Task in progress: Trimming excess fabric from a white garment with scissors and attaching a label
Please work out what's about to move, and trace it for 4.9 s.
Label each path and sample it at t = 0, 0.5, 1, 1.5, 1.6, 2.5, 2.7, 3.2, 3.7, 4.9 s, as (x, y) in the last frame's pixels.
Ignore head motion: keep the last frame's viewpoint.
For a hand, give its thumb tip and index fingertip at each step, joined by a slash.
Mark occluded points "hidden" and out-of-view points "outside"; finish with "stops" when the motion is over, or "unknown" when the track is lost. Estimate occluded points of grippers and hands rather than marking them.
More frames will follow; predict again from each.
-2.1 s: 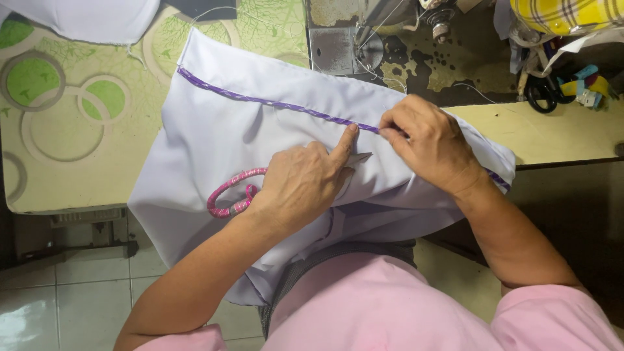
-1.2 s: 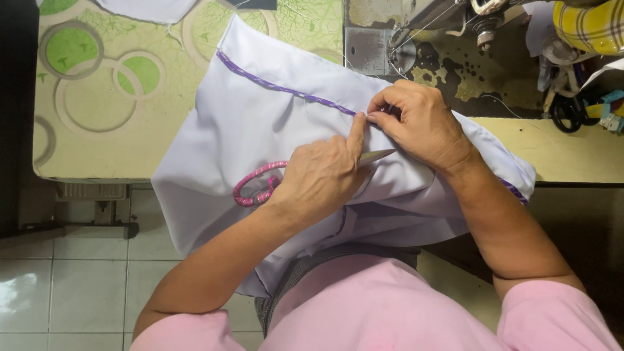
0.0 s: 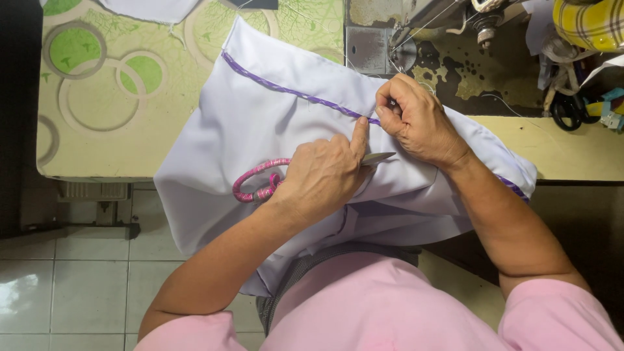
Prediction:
white garment with purple trim: (318, 166) (322, 171) (324, 174) (323, 172) (323, 171) (316, 168) (319, 168) (309, 175) (304, 178) (320, 175)
scissors with pink-wrapped handle: (302, 175) (256, 144) (273, 148) (275, 147) (277, 144) (278, 175) (275, 175) (274, 179) (278, 178) (244, 147)
left hand: (367, 164)/(365, 115) (303, 107)/(318, 78) (337, 123)/(344, 116) (339, 119)/(345, 113) (340, 119)/(346, 115) (347, 158)/(348, 118) (348, 167)/(355, 127) (358, 170)/(357, 132) (351, 180)/(346, 153) (301, 108)/(300, 106)
right hand: (376, 108)/(380, 106) (379, 101)/(383, 104) (376, 107)/(379, 107) (375, 109)/(378, 109) (376, 109)/(378, 110) (360, 133)/(347, 89) (386, 144)/(405, 82) (360, 127)/(349, 109) (310, 113)/(314, 114) (324, 87)/(325, 90)

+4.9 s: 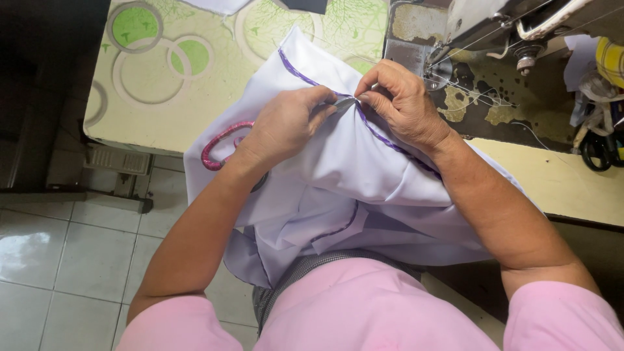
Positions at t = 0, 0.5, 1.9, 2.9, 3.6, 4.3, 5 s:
white garment with purple trim: (341, 175) (341, 178) (310, 188) (327, 174) stops
scissors with pink-wrapped handle: (273, 138) (271, 135) (284, 184) (248, 111) (251, 85) stops
left hand: (334, 109)/(333, 107) (336, 109)/(339, 102) (360, 197)/(360, 175) (316, 80)/(319, 80) (297, 53)/(301, 61) (301, 48)/(305, 49) (307, 45)/(300, 50)
right hand: (360, 92)/(359, 95) (362, 90)/(361, 93) (303, 83)/(289, 66) (323, 45)/(321, 41) (337, 31)/(337, 31) (340, 42)/(336, 38) (341, 38)/(336, 35)

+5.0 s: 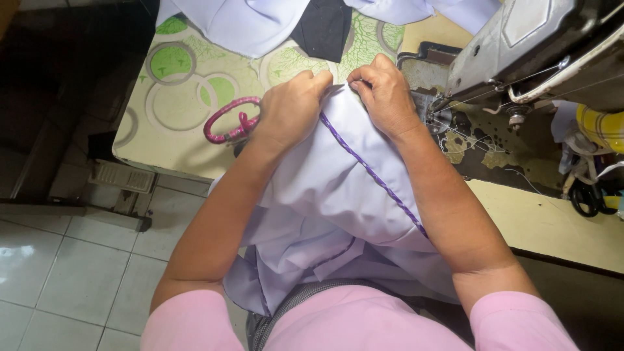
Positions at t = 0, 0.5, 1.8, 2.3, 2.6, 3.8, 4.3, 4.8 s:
white garment with purple trim: (336, 203) (336, 214) (338, 215) (333, 214) (333, 216) (334, 216) (340, 220) (340, 229)
scissors with pink-wrapped handle: (269, 117) (266, 145) (263, 154) (265, 153) (270, 161) (265, 146) (250, 157) (252, 156)
left hand: (325, 89)/(318, 93) (325, 119)/(331, 115) (320, 124)/(318, 129) (315, 124)/(324, 128) (314, 135)/(324, 132) (317, 127)/(315, 123) (299, 133)/(291, 131) (298, 135)/(294, 130)
right hand: (354, 84)/(350, 82) (353, 123)/(351, 120) (347, 124)/(345, 122) (348, 124)/(345, 121) (352, 84)/(355, 83) (332, 117)/(329, 114) (371, 179)/(383, 136) (473, 172)/(490, 146)

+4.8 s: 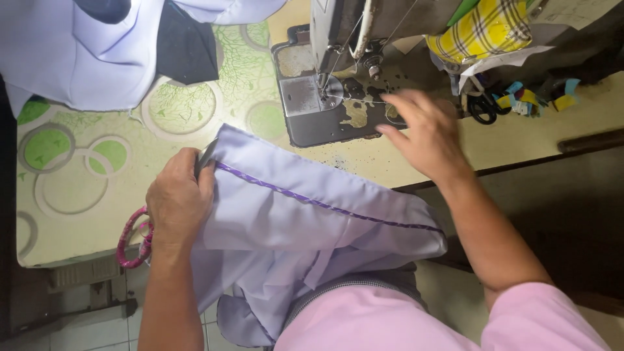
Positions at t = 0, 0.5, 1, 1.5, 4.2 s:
white garment with purple trim: (288, 234) (289, 235) (292, 237) (292, 233) (270, 230)
scissors with pink-wrapped handle: (168, 207) (162, 210) (162, 211) (237, 207) hidden
left hand: (207, 166)/(201, 163) (204, 170)/(197, 163) (202, 167)/(193, 171) (294, 180)/(292, 139) outside
right hand: (382, 129)/(384, 100) (404, 112)/(407, 115) (464, 176)/(472, 159) (289, 214)/(279, 194) outside

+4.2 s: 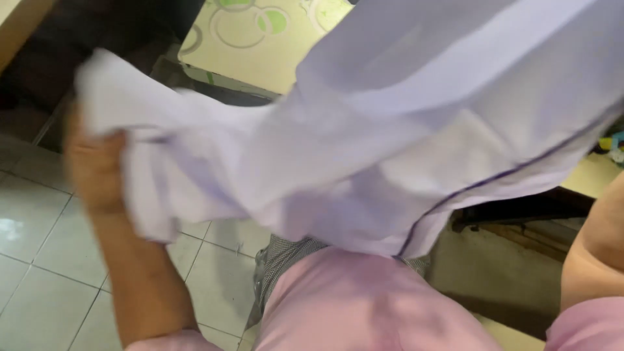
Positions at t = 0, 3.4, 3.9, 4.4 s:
white garment with purple trim: (371, 137) (375, 116) (374, 115) (376, 124)
right hand: (586, 24)/(586, 21) (483, 116)/(509, 93) (442, 129)/(465, 106) (620, 166)/outside

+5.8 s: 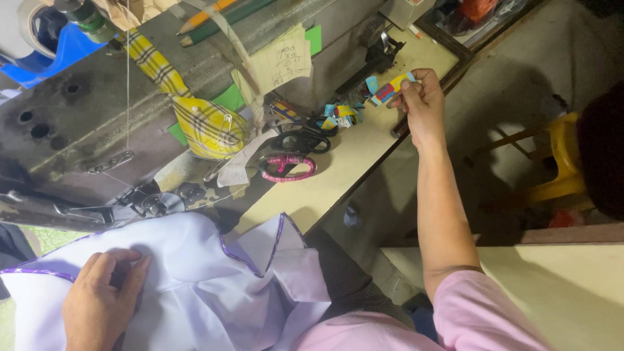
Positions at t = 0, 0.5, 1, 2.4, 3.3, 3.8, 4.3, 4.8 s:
white garment with purple trim: (175, 288) (177, 285) (177, 286) outside stops
blue and yellow clothing label: (393, 89) (393, 88) (396, 88) (136, 251) (146, 248) (149, 252) (149, 249) (137, 280)
left hand: (144, 265)/(137, 259) (145, 264)/(137, 258) (142, 265)/(136, 262) (122, 274)/(125, 262) (115, 272)/(120, 260) (114, 273)/(114, 259) (114, 269)/(95, 250) (92, 283)/(77, 269)
right hand: (405, 82)/(407, 79) (408, 81)/(408, 82) (407, 84)/(409, 82) (151, 238)/(152, 235) (161, 238)/(159, 229) (160, 253)/(165, 236) (162, 248)/(164, 230) (150, 276)/(148, 265)

